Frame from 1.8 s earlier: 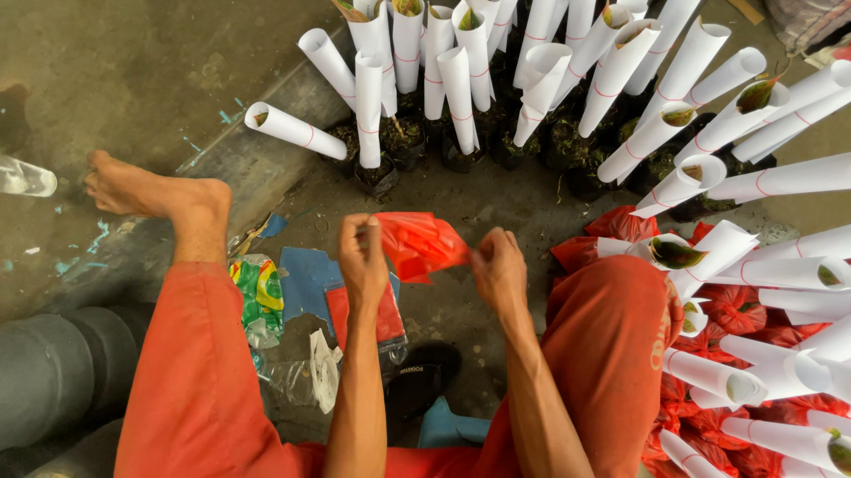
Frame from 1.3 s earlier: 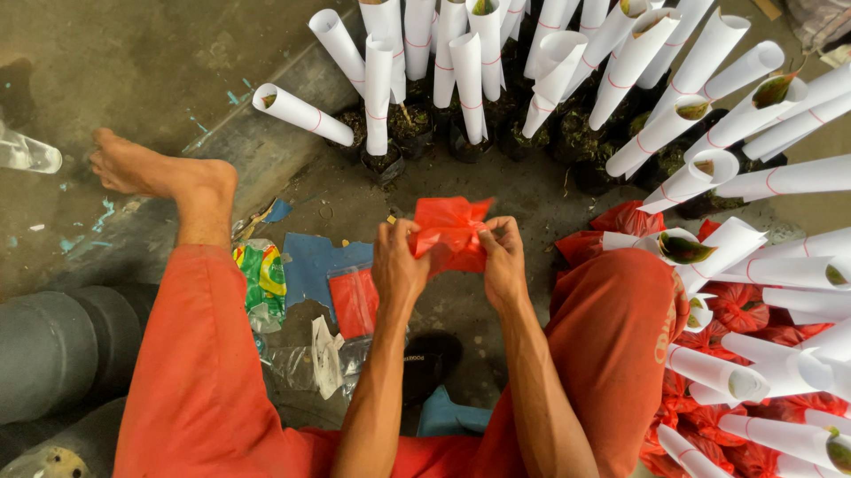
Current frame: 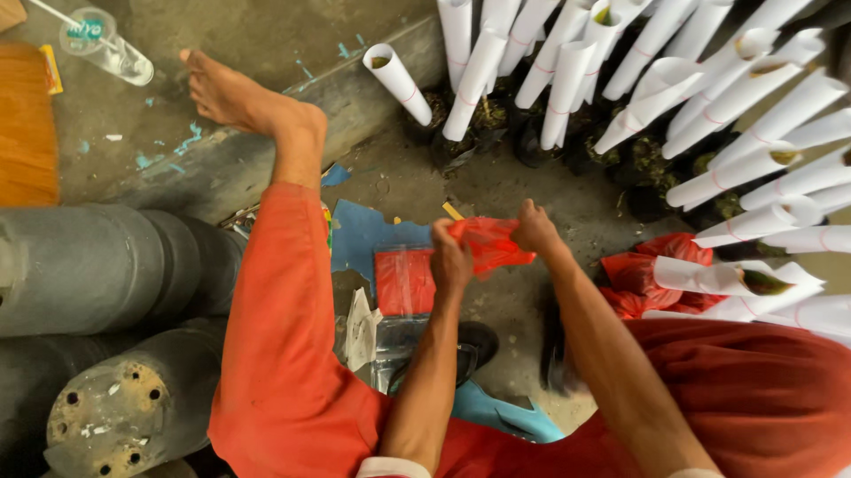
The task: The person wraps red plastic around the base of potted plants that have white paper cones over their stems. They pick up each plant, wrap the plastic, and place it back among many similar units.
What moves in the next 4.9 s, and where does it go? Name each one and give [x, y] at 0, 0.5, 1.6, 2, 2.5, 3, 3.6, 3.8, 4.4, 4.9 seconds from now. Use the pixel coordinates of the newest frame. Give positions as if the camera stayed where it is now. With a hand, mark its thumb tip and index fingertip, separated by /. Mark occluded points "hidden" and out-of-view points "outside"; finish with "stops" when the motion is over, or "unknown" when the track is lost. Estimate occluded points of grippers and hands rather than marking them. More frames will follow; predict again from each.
red plastic bag: [492, 244] [490, 254] [497, 237] [489, 242] [482, 240] [480, 249] [479, 237] stops
potted plant with white paper cone: [468, 98] [485, 103] [469, 237] [485, 195] [475, 189] [505, 224] [511, 194] [526, 205] [501, 202] [503, 209]
left hand: [465, 238]/[451, 223] [476, 261]/[468, 238] [485, 267]/[472, 218] [471, 247]/[464, 209] [448, 221]/[435, 224] [484, 275]/[482, 255] [488, 238]/[490, 224] [488, 243]/[498, 222] [483, 256]/[479, 237] [482, 255]/[477, 239]
right hand: [513, 229]/[522, 211] [473, 159]/[467, 163] [513, 254]/[508, 259] [486, 254]/[480, 255] [520, 233]/[518, 237] [522, 234]/[524, 233] [505, 262]/[500, 251] [500, 259]/[494, 254] [491, 249]/[492, 248] [481, 258]/[481, 257]

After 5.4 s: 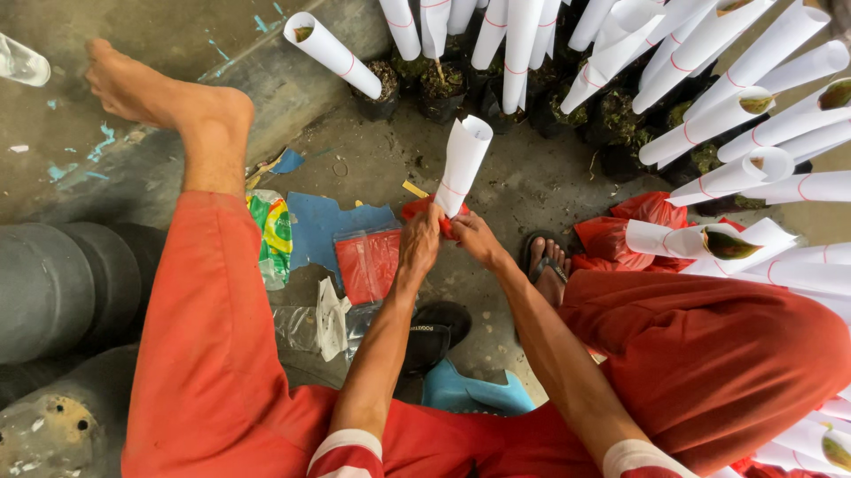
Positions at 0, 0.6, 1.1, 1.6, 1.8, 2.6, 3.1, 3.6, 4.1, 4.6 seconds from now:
potted plant with white paper cone: [459, 173] [460, 165] [477, 186] [469, 165] [468, 166] [480, 172] [476, 182] [485, 198] [488, 187] [487, 195]
left hand: [439, 226]/[440, 219] [444, 236]/[436, 230] [433, 240]/[423, 242] [459, 232]/[442, 219] [460, 241]/[433, 228] [441, 229]/[442, 207] [448, 234]/[428, 219] [435, 234]/[424, 231] [439, 238]/[435, 233] [421, 237]/[417, 236]
right hand: [453, 228]/[447, 229] [454, 224]/[447, 228] [477, 215]/[467, 200] [473, 210]/[474, 210] [467, 207]/[464, 209] [465, 245]/[454, 234] [451, 227]/[448, 227] [449, 233]/[445, 230] [448, 232]/[442, 232] [461, 224]/[472, 213]

